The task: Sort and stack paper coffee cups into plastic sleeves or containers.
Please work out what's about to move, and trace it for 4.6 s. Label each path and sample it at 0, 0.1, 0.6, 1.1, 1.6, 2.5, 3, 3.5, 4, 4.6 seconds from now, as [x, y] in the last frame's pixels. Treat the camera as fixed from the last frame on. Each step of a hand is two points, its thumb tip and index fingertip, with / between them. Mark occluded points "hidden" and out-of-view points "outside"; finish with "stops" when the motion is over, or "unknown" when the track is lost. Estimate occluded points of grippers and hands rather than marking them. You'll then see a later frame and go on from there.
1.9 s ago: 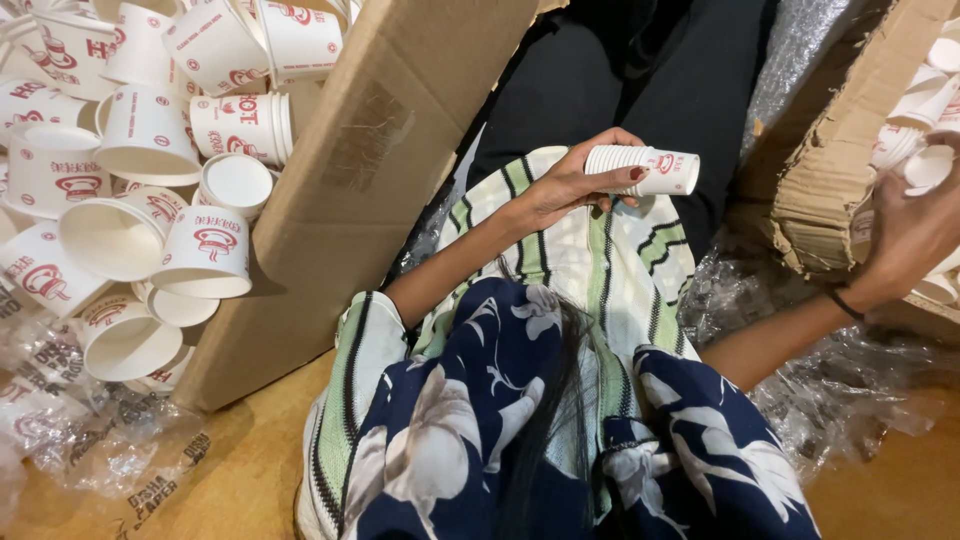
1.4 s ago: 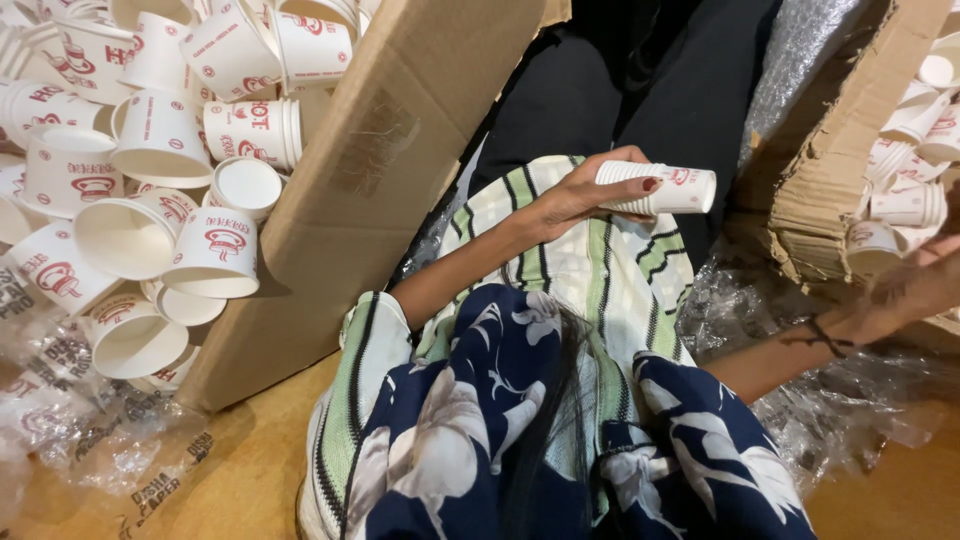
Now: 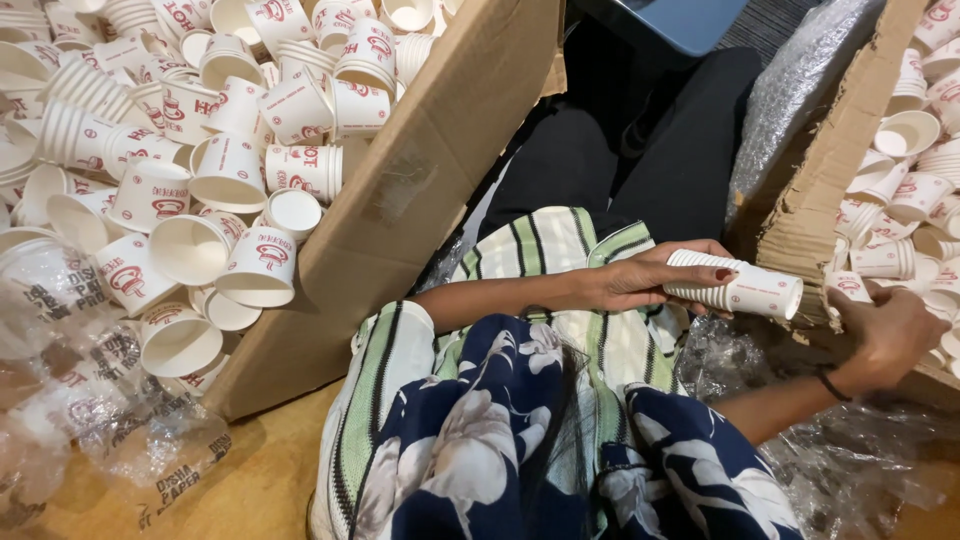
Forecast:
stack of white paper cups: [734, 285] [733, 284] [737, 281] [730, 290] [735, 292] [740, 283] [738, 283] [748, 270] [752, 267] [746, 262]
white paper cup with red print: [849, 288] [846, 283] [910, 278] [854, 310] [772, 307] [777, 294] [772, 295] hidden hidden hidden
short nest of white paper cups: hidden hidden hidden hidden [908, 262] [908, 262] [931, 257] [807, 281] [815, 276] [809, 271]
left hand: [715, 276]/[734, 271] [714, 277]/[735, 271] [722, 273]/[741, 271] [720, 290]/[729, 275] [725, 295]/[742, 271] [726, 271]/[743, 263] [726, 270]/[739, 264] [722, 255]/[742, 248] [710, 240]/[749, 238] [706, 233]/[745, 234]
right hand: [829, 298]/[877, 305] [830, 294]/[876, 299] [891, 274]/[936, 280] [880, 327]/[929, 315] [756, 326]/[802, 290] [823, 270]/[844, 222] [911, 255]/[946, 256] [805, 296]/[844, 291] [867, 262]/[898, 233] [835, 266]/[844, 255]

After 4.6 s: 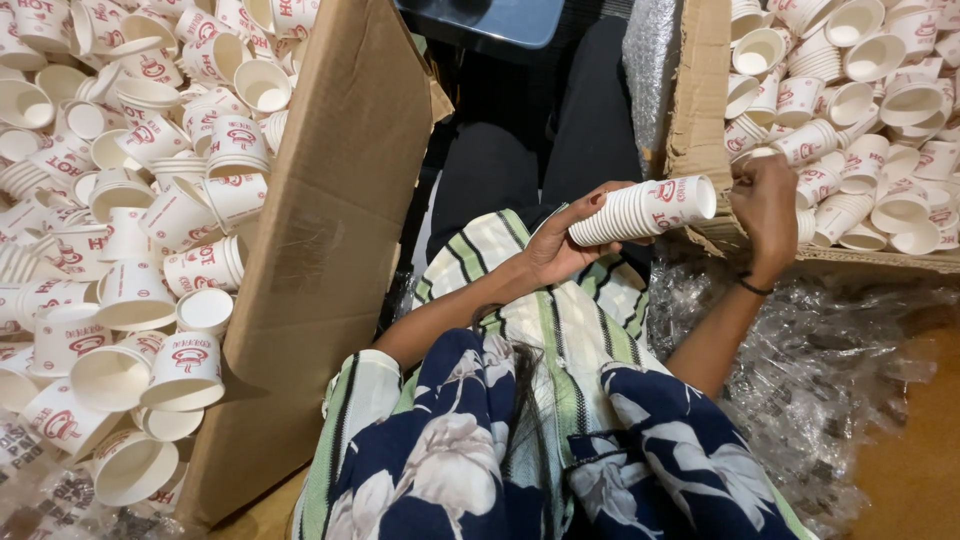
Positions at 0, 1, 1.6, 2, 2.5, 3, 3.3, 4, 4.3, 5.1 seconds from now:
stack of white paper cups: [642, 212] [648, 214] [658, 225] [652, 224] [653, 215] [646, 210] [664, 199] [660, 240] [663, 245] [670, 250]
white paper cup with red print: [759, 160] [747, 183] [698, 219] [691, 202] [690, 186] [680, 175] [704, 162] hidden hidden hidden
short nest of white paper cups: hidden hidden hidden hidden hidden [881, 131] [788, 139] [715, 180] [706, 206] [714, 207]
left hand: [595, 199]/[633, 188] [606, 199]/[635, 193] [615, 213]/[650, 206] [644, 209]/[690, 186] [645, 196]/[693, 186] [644, 178]/[685, 201] [657, 172]/[692, 197] [655, 206]/[696, 202] [655, 225]/[685, 232] [665, 246]/[694, 245]
right hand: [738, 185]/[741, 172] [727, 208]/[762, 153] [697, 248]/[705, 180] [692, 238]/[694, 161] [861, 118]/[887, 100] [868, 133]/[911, 129] [850, 154]/[850, 113] [725, 211]/[754, 156] [696, 243]/[761, 182] [696, 273]/[775, 202]

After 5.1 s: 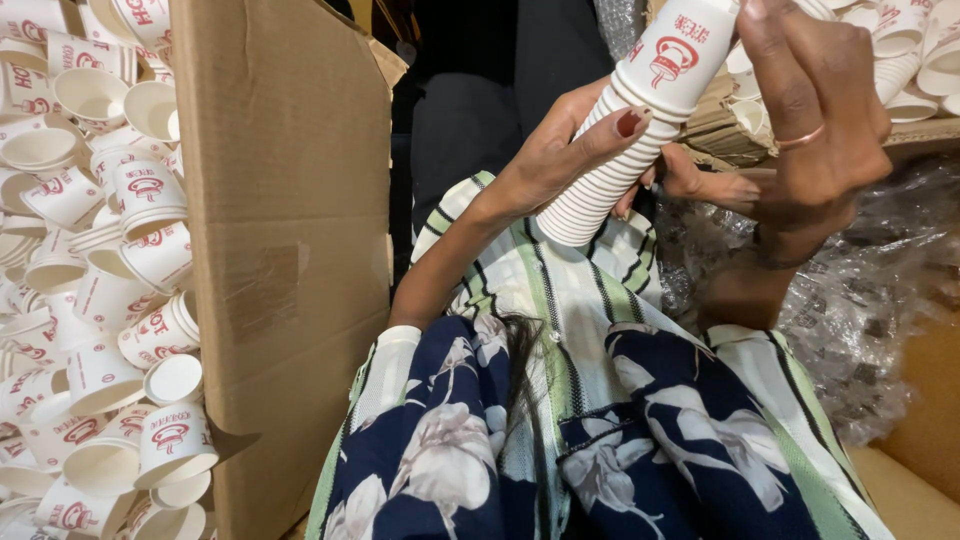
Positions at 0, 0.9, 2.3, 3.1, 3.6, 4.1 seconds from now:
stack of white paper cups: [633, 127] [621, 129] [614, 116] [611, 113] stops
short nest of white paper cups: [678, 54] [666, 55] [658, 35] [652, 31] [649, 31] [648, 23]
left hand: [627, 124]/[669, 112] [621, 130]/[666, 96] [613, 121]/[652, 79] [613, 112]/[648, 77] [616, 105]/[650, 76] [617, 89]/[643, 92]
right hand: [668, 147]/[749, 19] [627, 144]/[725, 25] [621, 144]/[710, 39] [612, 145]/[698, 40] [603, 160]/[690, 45] [602, 162]/[696, 20]

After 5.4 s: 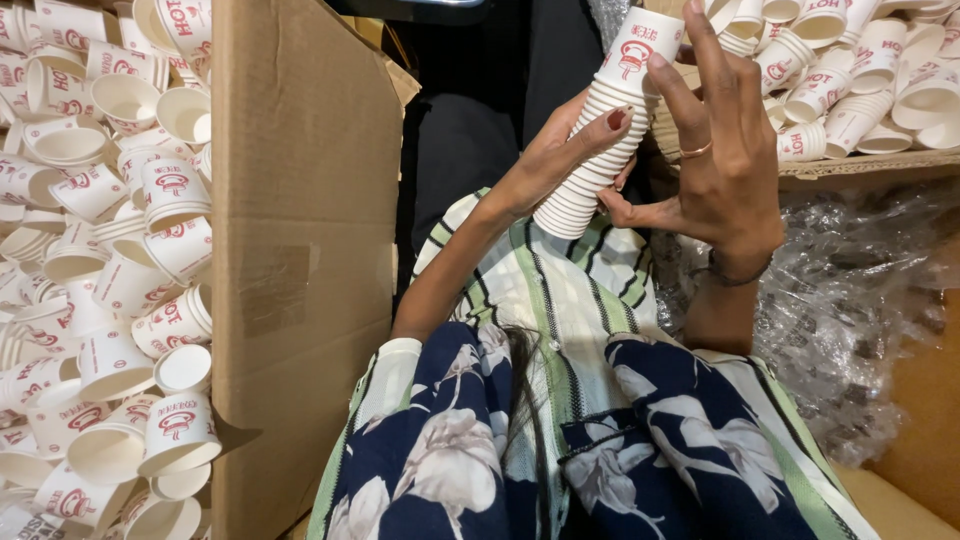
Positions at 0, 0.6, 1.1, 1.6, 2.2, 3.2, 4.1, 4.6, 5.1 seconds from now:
stack of white paper cups: [605, 127] [605, 125] [602, 123] [601, 117] [596, 116] [567, 107] [591, 117] [580, 154] [575, 200]
short nest of white paper cups: [639, 52] [642, 49] [637, 48] [631, 43] [623, 37] [568, 28] [608, 50] [604, 100] [599, 160]
left hand: [616, 118]/[642, 110] [613, 115]/[638, 115] [612, 118]/[638, 104] [603, 107]/[634, 101] [600, 104]/[629, 87] [556, 68]/[602, 86] [585, 94]/[623, 114] [587, 141]/[611, 124] [587, 173]/[612, 178]
right hand: [596, 180]/[665, 68] [596, 186]/[664, 67] [591, 186]/[650, 70] [588, 197]/[646, 74] [582, 183]/[617, 109] [575, 205]/[599, 195] [869, 154]/[880, 152] outside outside

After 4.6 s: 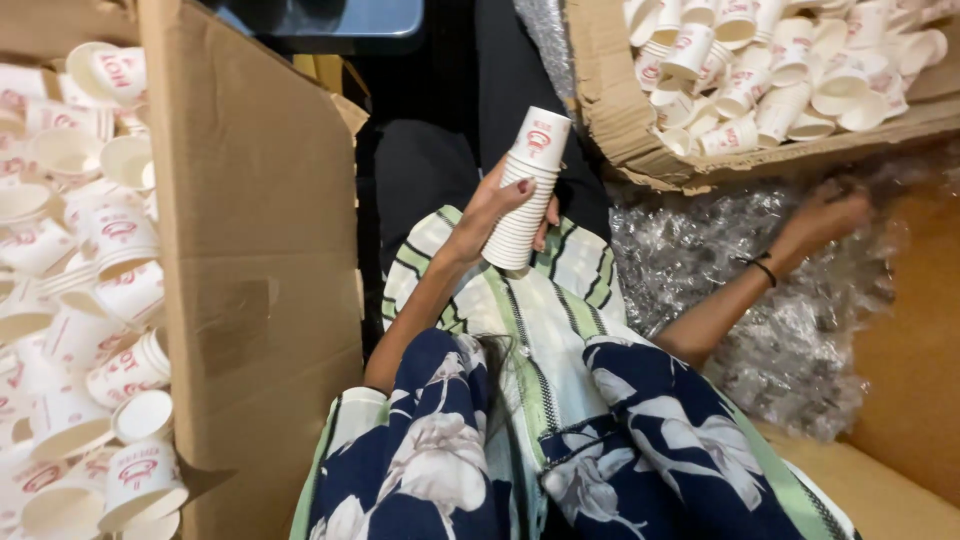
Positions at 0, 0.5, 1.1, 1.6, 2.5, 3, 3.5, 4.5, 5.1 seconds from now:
stack of white paper cups: [525, 189] [528, 231] [513, 246] [522, 241] [496, 205] [512, 193] [553, 184] [555, 157] [568, 122]
clear plastic sleeve: hidden [865, 232] [541, 154] [529, 123] [442, 174] [463, 174] [461, 113] [520, 76] [523, 36]
short nest of white paper cups: [540, 139] [545, 192] [522, 221] [535, 215] [475, 161] [495, 146] [535, 123] hidden hidden
left hand: [527, 178]/[551, 159] [534, 206]/[561, 206] [515, 246]/[533, 210] [532, 244]/[526, 205] [464, 218]/[454, 169] [460, 209]/[469, 176] [428, 89]/[422, 78] [531, 107]/[531, 80] [561, 116]/[570, 87]
right hand: [895, 187]/[905, 186] [905, 211]/[913, 203] [536, 168]/[536, 143] [564, 186]/[568, 163] [498, 231]/[503, 154] [516, 221]/[522, 144] [570, 213]/[565, 133] [569, 189]/[564, 106] [639, 114]/[589, 95]

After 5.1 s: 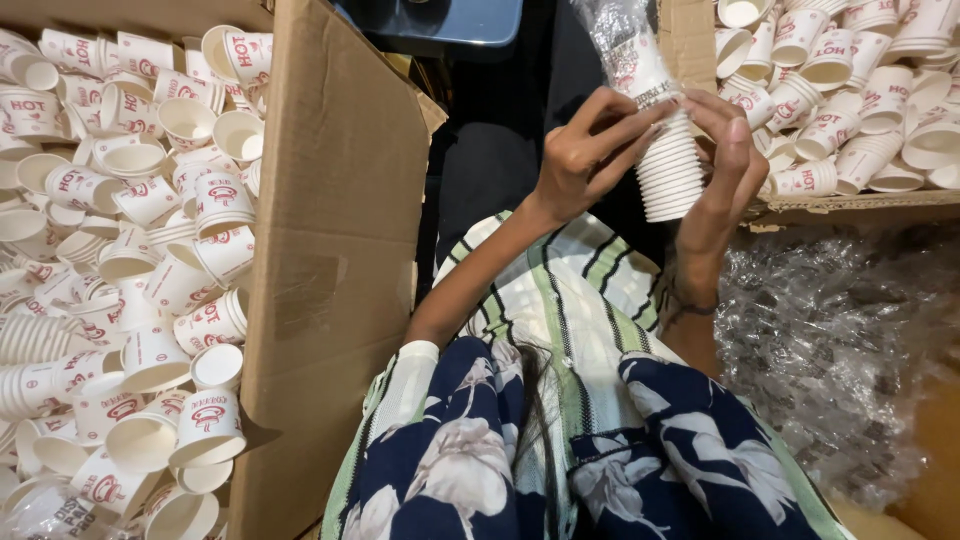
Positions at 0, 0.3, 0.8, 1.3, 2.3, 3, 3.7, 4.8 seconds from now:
stack of white paper cups: [655, 132] [649, 129] [661, 105] [663, 91] [650, 124] [677, 103] [721, 66] outside
clear plastic sleeve: [624, 42] [632, 33] [648, 28] [651, 58] [653, 129] [689, 110] [715, 81] outside
left hand: [648, 126]/[665, 96] [626, 101]/[635, 69] [639, 121]/[659, 84] [668, 166]/[697, 133] [676, 223]/[707, 203] [694, 160]/[705, 58] [668, 99]/[728, 34] outside
right hand: [737, 131]/[680, 107] [673, 185]/[683, 99] [653, 163]/[699, 92] [689, 129]/[720, 119] [668, 137]/[684, 103] [714, 110]/[729, 77] [670, 145]/[732, 69] [525, 161]/[522, 140]

